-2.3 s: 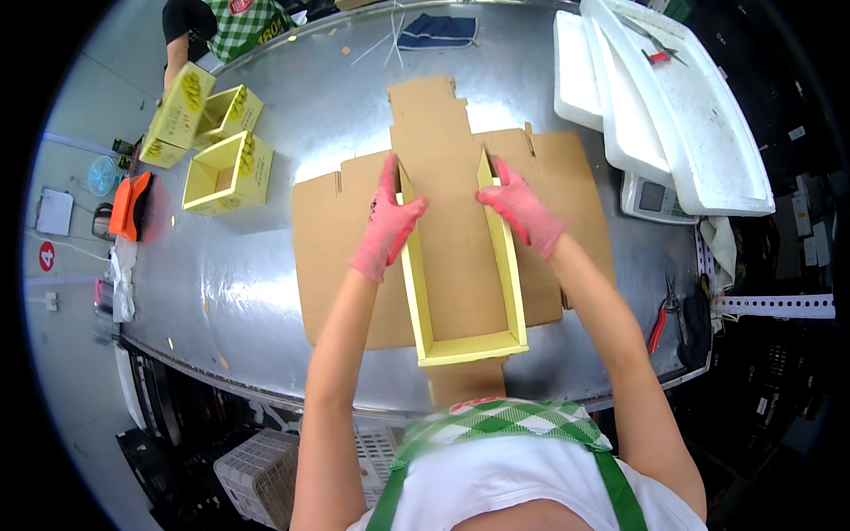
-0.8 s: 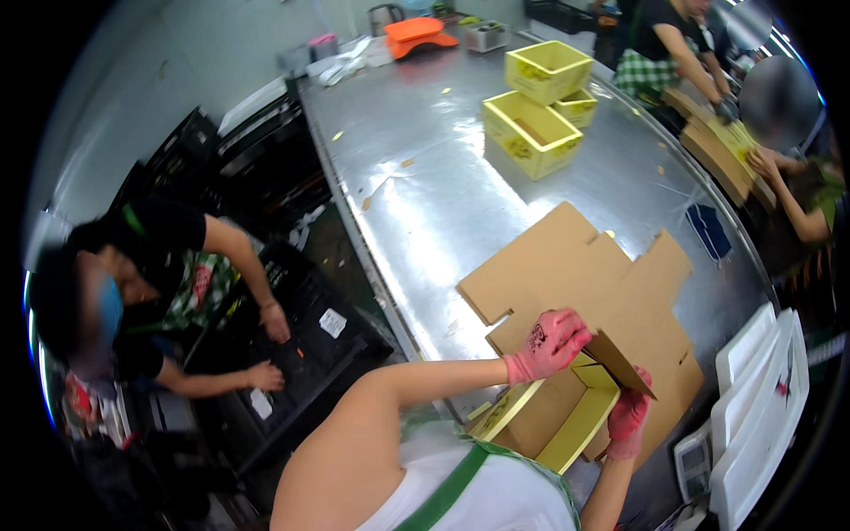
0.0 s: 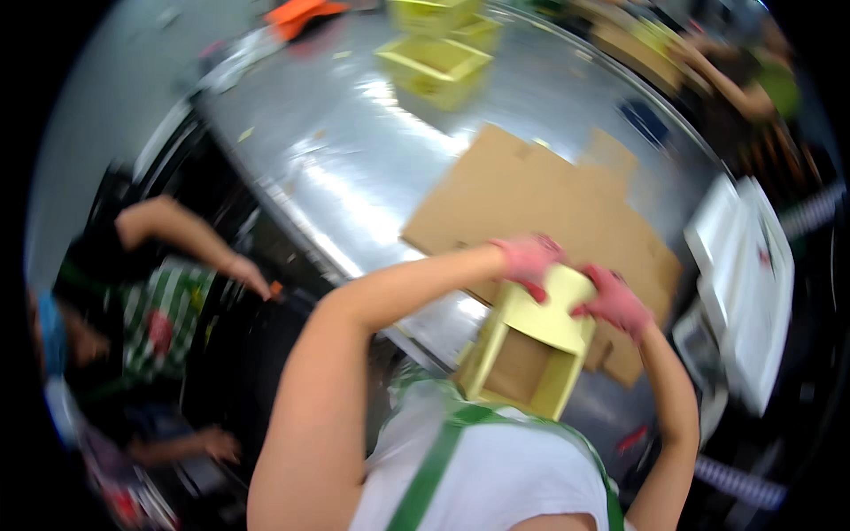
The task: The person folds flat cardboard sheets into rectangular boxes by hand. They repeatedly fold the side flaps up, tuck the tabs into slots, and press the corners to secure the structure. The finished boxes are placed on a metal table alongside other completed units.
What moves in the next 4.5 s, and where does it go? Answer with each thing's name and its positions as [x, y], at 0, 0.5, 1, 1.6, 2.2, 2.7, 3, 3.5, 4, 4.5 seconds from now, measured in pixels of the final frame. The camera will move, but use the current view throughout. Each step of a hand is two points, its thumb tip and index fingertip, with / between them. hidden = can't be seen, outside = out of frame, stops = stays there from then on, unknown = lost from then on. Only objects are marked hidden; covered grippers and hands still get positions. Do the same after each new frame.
yellow folding cardboard box: [527, 356] [524, 348] [553, 315] [553, 309] [555, 310] [548, 315] [544, 316] [494, 342] [460, 296] [464, 285]
left hand: [534, 302]/[556, 263] [532, 286]/[546, 260] [574, 260]/[581, 234] [566, 292]/[581, 242] [579, 280]/[593, 252] [583, 282]/[591, 256] [584, 278]/[596, 257] [555, 301]/[563, 295] [517, 245]/[524, 225] [505, 253]/[519, 231]
right hand: [576, 310]/[578, 276] [569, 299]/[573, 261] [582, 271]/[591, 258] [593, 271]/[595, 250] [595, 276]/[597, 256] [597, 279]/[594, 261] [598, 280]/[597, 262] [561, 310]/[575, 291] [530, 317]/[559, 298] [543, 393]/[551, 375]

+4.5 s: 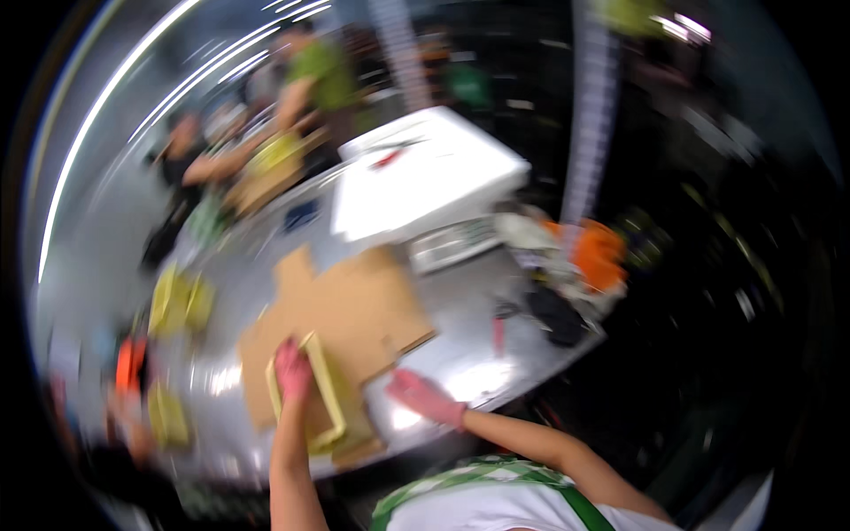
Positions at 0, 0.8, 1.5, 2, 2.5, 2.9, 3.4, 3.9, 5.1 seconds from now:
yellow folding cardboard box: [316, 396] [334, 337] stops
left hand: [304, 357]/[294, 340] outside unknown
right hand: [387, 391]/[392, 379] outside outside [345, 442]/[336, 430] [370, 436]/[368, 431] [421, 456]/[429, 459] [312, 436]/[307, 428] [203, 365]/[205, 348] [259, 423]/[251, 407]

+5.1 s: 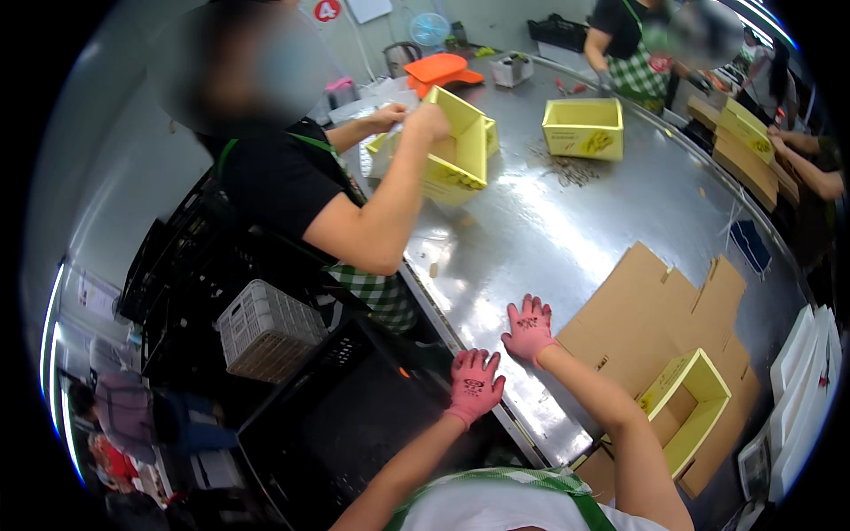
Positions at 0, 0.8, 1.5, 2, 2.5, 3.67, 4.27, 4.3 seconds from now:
left hand: [502, 379]/[497, 356] [298, 509]/[272, 500] [260, 514]/[256, 506] [226, 480]/[230, 480] [183, 333]/[177, 323] [176, 270]/[172, 265] [201, 300]/[191, 282] [207, 309]/[198, 291]
right hand: [506, 335]/[515, 308] [507, 318]/[518, 293] [257, 465]/[250, 446] [198, 386]/[197, 370] [195, 315]/[198, 304] [232, 266]/[241, 259] [208, 392]/[217, 388] [209, 404]/[218, 400]

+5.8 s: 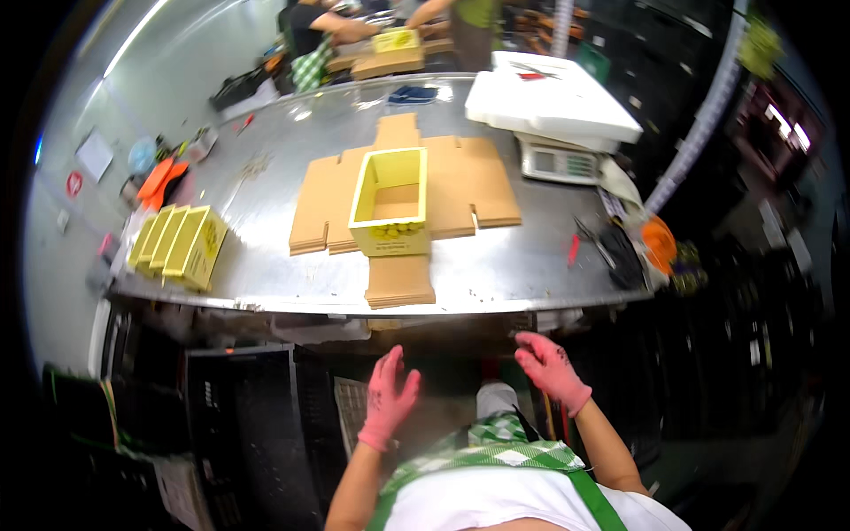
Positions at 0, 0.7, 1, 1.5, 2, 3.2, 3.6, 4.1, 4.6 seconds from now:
yellow folding cardboard box: [392, 202] [401, 220] [427, 227] [426, 226] [418, 225] [412, 215] [408, 216] [405, 209] [334, 207]
left hand: [415, 376]/[401, 348] [346, 171]/[348, 171] [372, 186]/[390, 186] [374, 189]/[389, 185] [367, 187]/[384, 183] [351, 182]/[358, 184] [333, 188]/[339, 189] [370, 213]/[376, 207] [313, 222]/[308, 218]
right hand: [518, 355]/[519, 340] [389, 174]/[380, 150] [392, 192]/[375, 165] [392, 186]/[374, 172] [388, 184]/[370, 172] [424, 163]/[419, 160] [458, 174]/[452, 177] [460, 220]/[447, 218] [384, 201]/[380, 192]

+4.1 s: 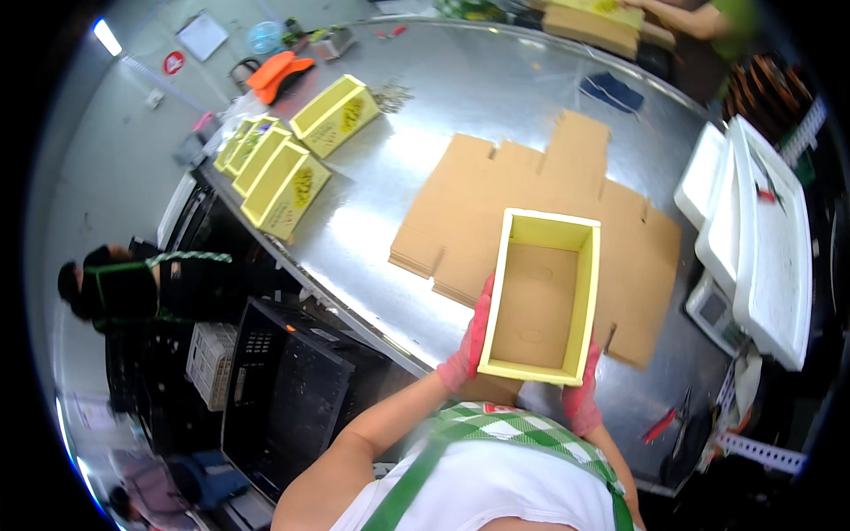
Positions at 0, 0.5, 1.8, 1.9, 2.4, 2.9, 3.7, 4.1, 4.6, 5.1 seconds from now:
yellow folding cardboard box: [541, 296] [460, 230] [404, 118] stops
yellow folding cardboard box: [538, 246] [538, 246] [547, 243] [549, 242] [554, 244] [545, 248] [560, 246] [552, 250] [573, 219] [551, 268]
left hand: [495, 298]/[509, 275] [425, 247]/[424, 228] [425, 226]/[401, 210] [425, 227]/[405, 215] [419, 216]/[410, 213] [481, 253]/[455, 227] [522, 312]/[538, 283] [432, 299]/[484, 288] [477, 186]/[490, 188] [537, 330]/[555, 302]
right hand: [589, 347]/[581, 319] [518, 296]/[523, 264] [650, 322]/[676, 327] [646, 321]/[669, 332] [654, 319]/[674, 316] [600, 307]/[624, 299] [580, 279]/[591, 248] [599, 363]/[587, 339] [692, 228]/[684, 226] [569, 355]/[590, 342]

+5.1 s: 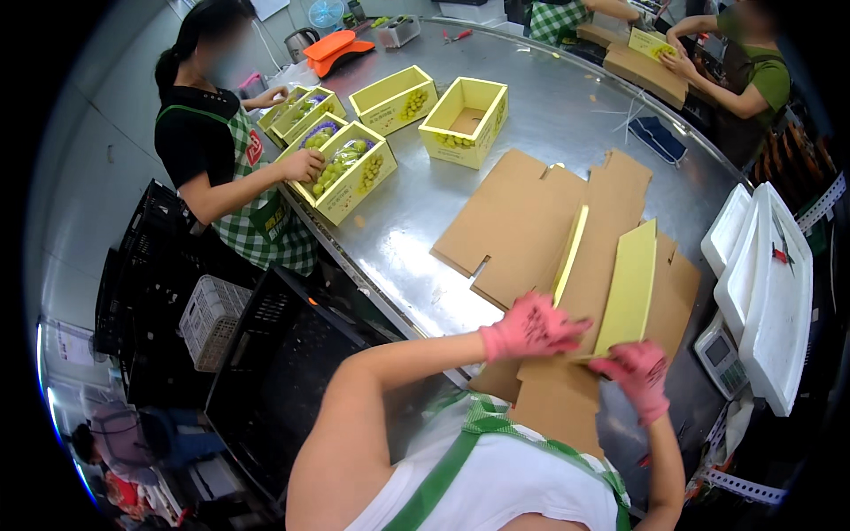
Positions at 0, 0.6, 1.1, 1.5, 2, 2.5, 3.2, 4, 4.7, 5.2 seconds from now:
yellow folding cardboard box: [592, 285] [584, 297] [594, 280] [598, 257] [610, 250] [582, 253] [574, 291] [573, 285] [564, 284] [559, 296]
left hand: [570, 341]/[593, 316] [511, 381]/[551, 386] [532, 357]/[556, 343] [557, 290]/[559, 275] [568, 280]/[573, 254] [549, 335]/[547, 318] [541, 375]/[568, 358] [531, 365]/[561, 354] [505, 290]/[520, 288] [503, 320]/[505, 317]
right hand: [595, 368]/[616, 359] [581, 406]/[580, 395] [577, 372]/[576, 356] [586, 313]/[620, 293] [583, 313]/[610, 287] [582, 343]/[587, 337] [553, 381]/[576, 351] [559, 361]/[589, 325] [540, 374]/[536, 352] [540, 371]/[521, 354]

